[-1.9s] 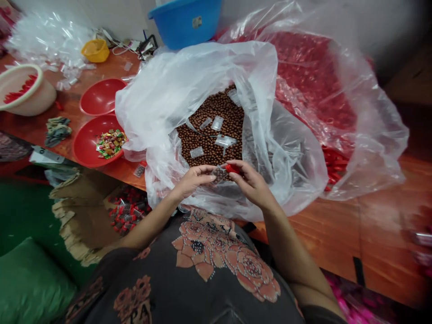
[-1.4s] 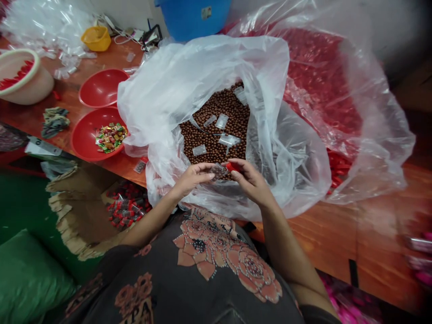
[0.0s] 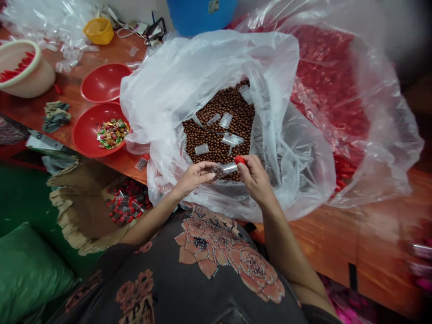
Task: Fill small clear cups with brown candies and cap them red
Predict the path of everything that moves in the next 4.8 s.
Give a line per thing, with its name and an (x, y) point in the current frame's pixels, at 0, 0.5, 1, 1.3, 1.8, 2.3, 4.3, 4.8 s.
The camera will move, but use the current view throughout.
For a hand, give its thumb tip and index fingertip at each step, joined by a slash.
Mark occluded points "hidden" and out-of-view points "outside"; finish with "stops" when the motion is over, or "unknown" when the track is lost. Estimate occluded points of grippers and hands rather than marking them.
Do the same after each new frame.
small clear cup: (217, 170) (216, 173) (223, 174) (221, 181) (220, 182) (222, 184) (141, 165) (141, 165)
red flip-top cap: (240, 160) (227, 170) (229, 166) (224, 172) (221, 173) (225, 173) (145, 157) (145, 157)
small clear cup: (202, 148) (202, 148) (202, 148) (202, 148) (202, 148) (202, 148) (210, 152) (217, 152)
left hand: (217, 175)/(219, 166) (219, 177)/(222, 168) (223, 177)/(223, 167) (222, 161)/(225, 165) (218, 162)/(224, 162) (221, 159)/(232, 169) (213, 156)/(212, 150) (221, 157)/(217, 151)
right hand: (239, 164)/(234, 157) (231, 171)/(223, 167) (221, 182)/(228, 160) (216, 187)/(224, 166) (216, 189)/(222, 170) (214, 191)/(222, 167) (324, 177)/(343, 169) (387, 194)/(419, 188)

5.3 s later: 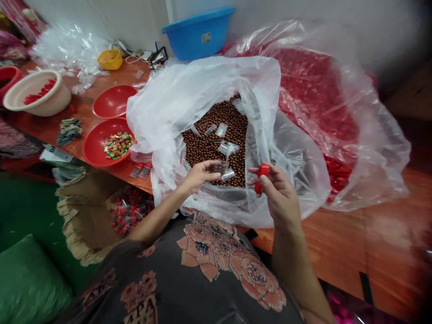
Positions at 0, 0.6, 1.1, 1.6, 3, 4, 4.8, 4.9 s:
small clear cup: (216, 168) (225, 177) (226, 177) (222, 180) (217, 179) (222, 181) (226, 182) (226, 183)
red flip-top cap: (262, 176) (254, 175) (239, 178) (235, 177) (239, 172) (227, 171) (232, 174) (230, 171)
left hand: (222, 176)/(222, 163) (227, 185)/(232, 173) (224, 183)/(228, 175) (219, 184)/(223, 174) (214, 185)/(214, 175) (220, 187)/(222, 177) (224, 188)/(227, 178) (224, 188)/(227, 178)
right hand: (262, 176)/(263, 162) (253, 172)/(254, 159) (239, 179)/(236, 163) (232, 182)/(228, 164) (242, 171)/(245, 168) (237, 178)/(231, 167) (237, 187)/(237, 171) (235, 188)/(235, 172)

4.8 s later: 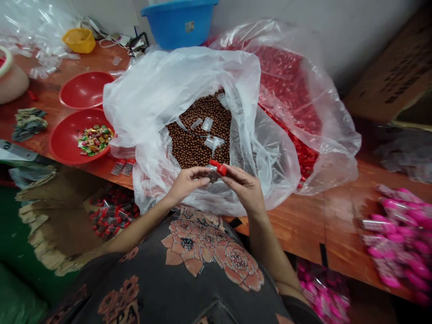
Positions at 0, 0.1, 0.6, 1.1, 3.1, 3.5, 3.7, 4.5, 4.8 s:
small clear cup: (212, 176) (212, 176) (213, 174) (213, 176) (132, 157) (125, 167) stops
red flip-top cap: (218, 167) (216, 165) (217, 165) (217, 165) hidden (129, 160) stops
small clear cup: hidden hidden hidden hidden (213, 167) (207, 162) (193, 165) (202, 166) (206, 167)
red flip-top cap: hidden hidden hidden hidden hidden hidden hidden (294, 186) (247, 185)
left hand: (210, 181)/(213, 171) (211, 181)/(213, 171) (210, 180)/(212, 171) (213, 180)/(213, 171) (143, 148)/(140, 144) (210, 168)/(212, 164) (197, 163)/(199, 163) (204, 167)/(204, 166) (207, 169)/(206, 167)

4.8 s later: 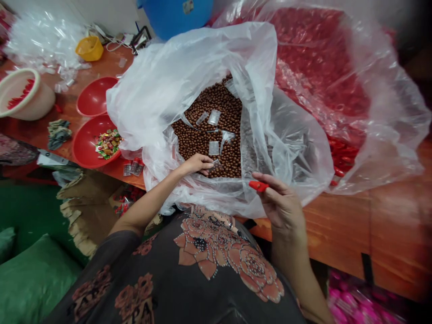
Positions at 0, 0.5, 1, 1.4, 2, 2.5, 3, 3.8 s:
small clear cup: (214, 165) (214, 167) (217, 174) (217, 174) (217, 173) (215, 182) (212, 183) (141, 168)
red flip-top cap: (259, 186) (243, 174) (225, 162) (221, 165) (220, 165) (217, 172) (216, 173) (147, 161)
left hand: (216, 167)/(215, 165) (212, 168)/(213, 165) (215, 181)/(217, 173) (214, 179)/(214, 173) (214, 176)/(215, 168) (212, 162)/(218, 168) (203, 161)/(222, 170) (138, 159)/(154, 157)
right hand: (261, 188)/(263, 176) (249, 174)/(244, 166) (231, 162)/(225, 160) (229, 165)/(223, 163) (214, 181)/(217, 159) (210, 188)/(213, 165) (215, 185)/(217, 167) (220, 182)/(229, 157)

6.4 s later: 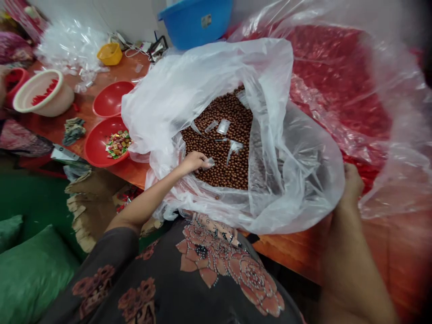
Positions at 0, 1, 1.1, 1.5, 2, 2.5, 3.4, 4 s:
small clear cup: (209, 163) (220, 158) (219, 158) (216, 167) (221, 179) (224, 186) stops
red flip-top cap: hidden hidden hidden (394, 176) (230, 174) (247, 173) (226, 177) (224, 174)
left hand: (210, 165)/(208, 164) (221, 161)/(219, 158) (220, 163)/(218, 159) (218, 172)/(218, 167) (220, 184)/(224, 177) (222, 192)/(226, 185) (223, 190)/(226, 182) (222, 191)/(224, 181)

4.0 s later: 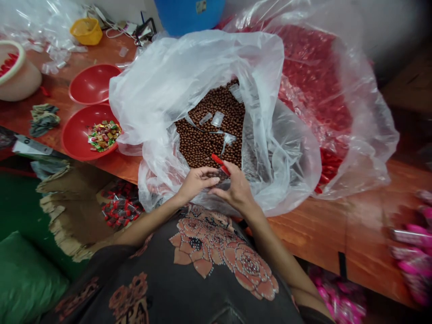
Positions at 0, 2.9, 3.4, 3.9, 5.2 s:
small clear cup: (206, 118) (200, 153) (207, 150) (207, 150) (221, 172)
red flip-top cap: hidden hidden hidden (340, 175) (226, 163)
left hand: (220, 181)/(220, 172) (200, 158)/(201, 152) (212, 154)/(210, 146) (209, 154)/(208, 148) (228, 179)/(229, 169)

